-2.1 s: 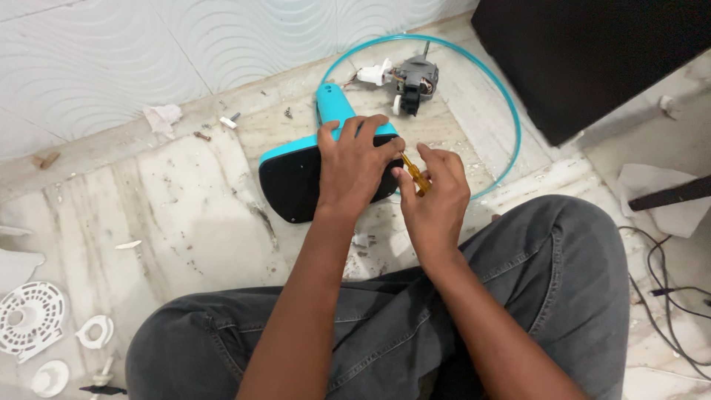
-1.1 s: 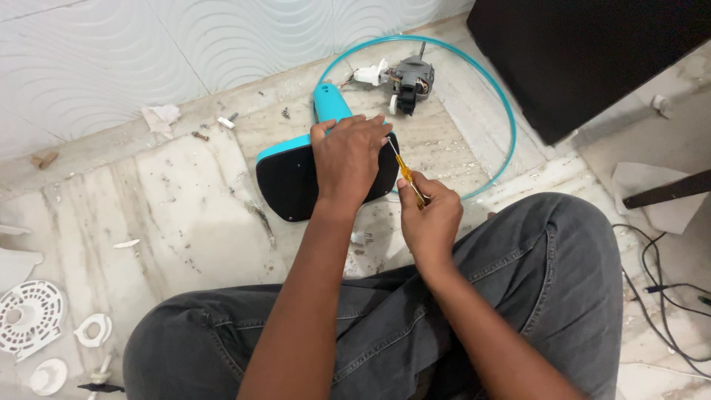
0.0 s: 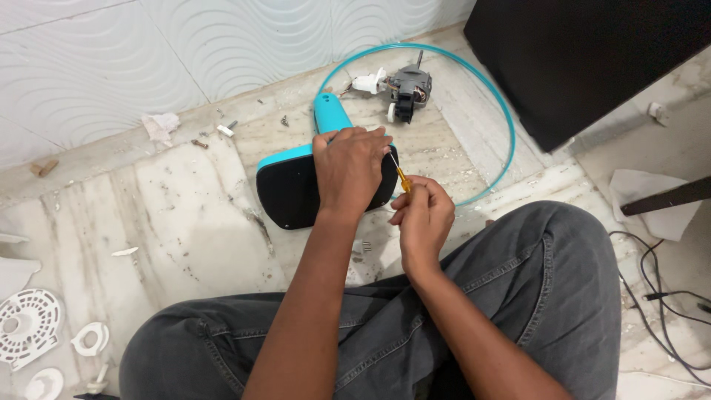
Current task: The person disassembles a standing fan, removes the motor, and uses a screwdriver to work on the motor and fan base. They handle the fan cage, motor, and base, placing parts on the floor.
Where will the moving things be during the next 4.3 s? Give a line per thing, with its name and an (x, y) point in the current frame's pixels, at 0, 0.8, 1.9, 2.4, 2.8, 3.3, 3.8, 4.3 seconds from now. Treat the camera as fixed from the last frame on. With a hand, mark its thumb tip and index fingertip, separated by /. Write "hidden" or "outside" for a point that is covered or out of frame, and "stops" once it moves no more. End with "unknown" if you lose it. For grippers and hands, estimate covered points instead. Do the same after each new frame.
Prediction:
left hand: (384, 148)/(389, 140) (381, 145)/(385, 136) (366, 146)/(383, 134) (367, 145)/(384, 136) (367, 152)/(388, 137) (385, 155)/(386, 149) (391, 158)/(386, 148) (393, 157)/(382, 155)
right hand: (417, 183)/(405, 178) (408, 179)/(398, 183) (397, 182)/(407, 173) (395, 187)/(412, 174) (390, 192)/(403, 177) (393, 195)/(406, 182) (404, 190)/(418, 179) (399, 186)/(412, 176)

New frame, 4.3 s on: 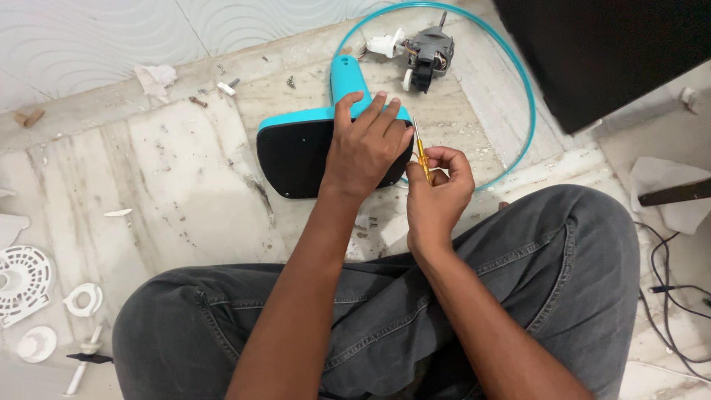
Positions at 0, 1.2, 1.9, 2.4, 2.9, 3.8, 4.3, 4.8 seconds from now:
left hand: (409, 131)/(397, 127) (401, 138)/(403, 126) (407, 125)/(393, 130) (402, 132)/(401, 126) (409, 118)/(393, 127) (405, 124)/(392, 131) (405, 125)/(399, 124) (407, 115)/(386, 118)

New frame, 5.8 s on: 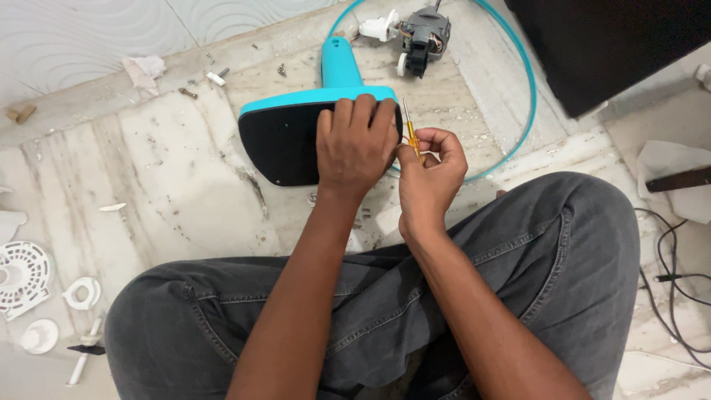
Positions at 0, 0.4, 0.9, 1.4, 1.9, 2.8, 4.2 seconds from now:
yellow-handled screwdriver: (411, 132) (411, 132) (411, 132) (410, 132) (409, 132) (315, 180) (313, 189)
small metal screw: hidden hidden hidden hidden (388, 111) (227, 162) hidden
left hand: (391, 118)/(384, 106) (392, 121)/(388, 107) (392, 97)/(370, 103) (401, 105)/(378, 108) (389, 117)/(381, 118) (225, 166)/(223, 156) (212, 152)/(198, 138)
right hand: (402, 148)/(417, 136) (401, 148)/(417, 135) (401, 147)/(417, 135) (400, 146)/(415, 135) (400, 147)/(415, 135) (317, 189)/(314, 179) (310, 201)/(312, 180)

